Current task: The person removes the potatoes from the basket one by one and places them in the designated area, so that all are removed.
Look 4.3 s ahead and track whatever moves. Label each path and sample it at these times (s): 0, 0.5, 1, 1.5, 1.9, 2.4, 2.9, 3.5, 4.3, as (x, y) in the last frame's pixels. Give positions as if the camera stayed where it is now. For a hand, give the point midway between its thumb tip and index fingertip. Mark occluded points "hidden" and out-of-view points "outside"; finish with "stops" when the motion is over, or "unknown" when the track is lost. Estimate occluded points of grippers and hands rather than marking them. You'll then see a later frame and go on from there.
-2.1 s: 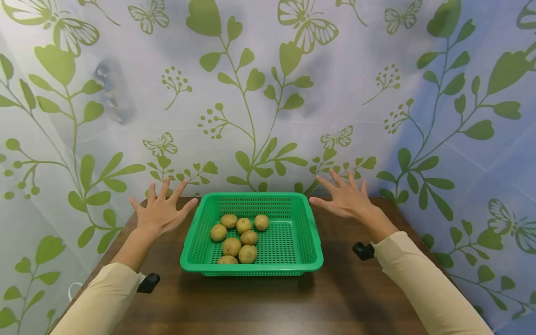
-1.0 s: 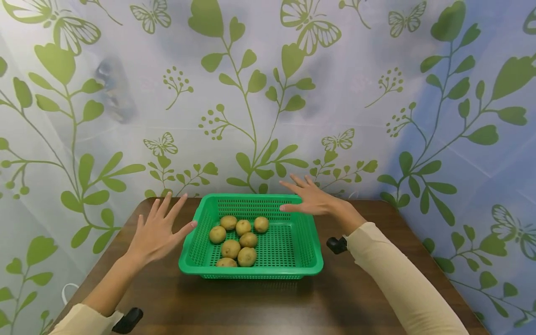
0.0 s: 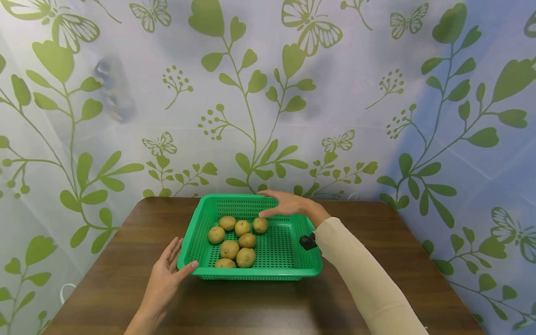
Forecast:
small yellow potato: (260, 225) (260, 225) (261, 226) (265, 228) (269, 227) (277, 217) (294, 206) (318, 203) (322, 224)
right hand: (262, 204) (260, 217) (262, 226) (265, 227) (270, 226) (278, 218) (296, 207) (319, 201) (323, 224)

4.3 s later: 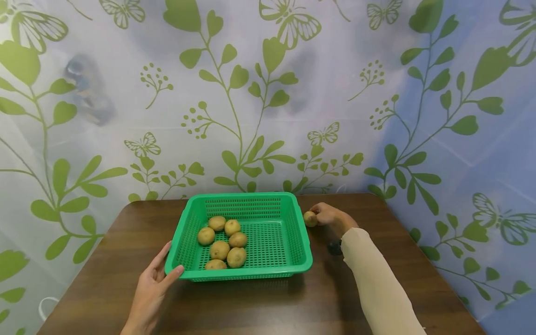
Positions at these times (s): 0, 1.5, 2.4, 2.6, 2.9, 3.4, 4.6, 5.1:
right hand: (313, 218) (309, 199) (283, 194) (278, 196) (271, 198) (254, 209) (236, 241) (238, 244)

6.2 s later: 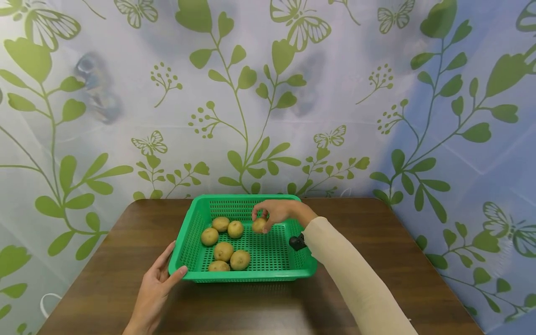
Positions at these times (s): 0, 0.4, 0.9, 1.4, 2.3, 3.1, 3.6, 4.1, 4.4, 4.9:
small yellow potato: (260, 225) (270, 219) (283, 213) (291, 205) (316, 204) (332, 217) (334, 222) stops
right hand: (261, 229) (271, 222) (284, 216) (293, 208) (318, 206) (336, 218) (337, 224) (336, 221) (332, 209) (314, 201)

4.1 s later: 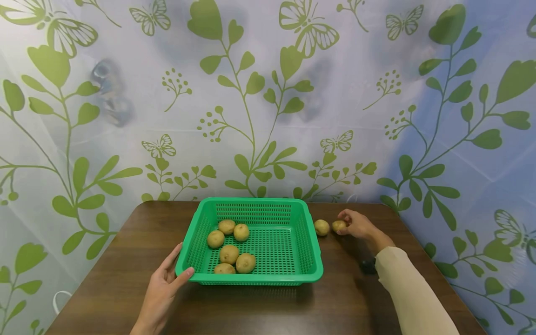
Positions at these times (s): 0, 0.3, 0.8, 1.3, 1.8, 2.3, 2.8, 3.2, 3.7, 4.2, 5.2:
right hand: (342, 226) (338, 214) (320, 205) (310, 202) (302, 201) (286, 203) (277, 208) (269, 211) (259, 215) (251, 219) (242, 228)

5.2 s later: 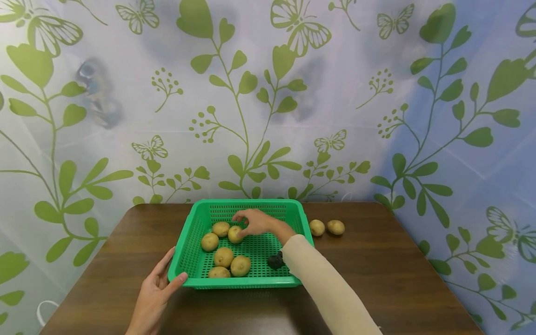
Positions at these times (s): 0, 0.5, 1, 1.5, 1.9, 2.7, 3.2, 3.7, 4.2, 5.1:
small yellow potato: (235, 234) (237, 235) (239, 233) (237, 230) (237, 225) (235, 213) (239, 207) (250, 202) (259, 200) (286, 199)
right hand: (237, 230) (238, 235) (237, 234) (236, 230) (235, 226) (234, 212) (239, 208) (249, 203) (259, 200) (284, 199)

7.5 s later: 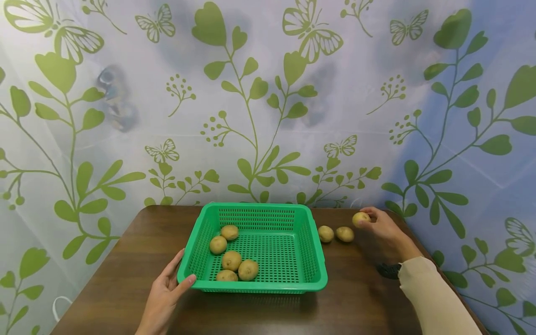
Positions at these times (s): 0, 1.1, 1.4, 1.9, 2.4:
small yellow potato: (361, 220) (364, 235) stops
right hand: (363, 218) (366, 236) (367, 236) (369, 236) (367, 230)

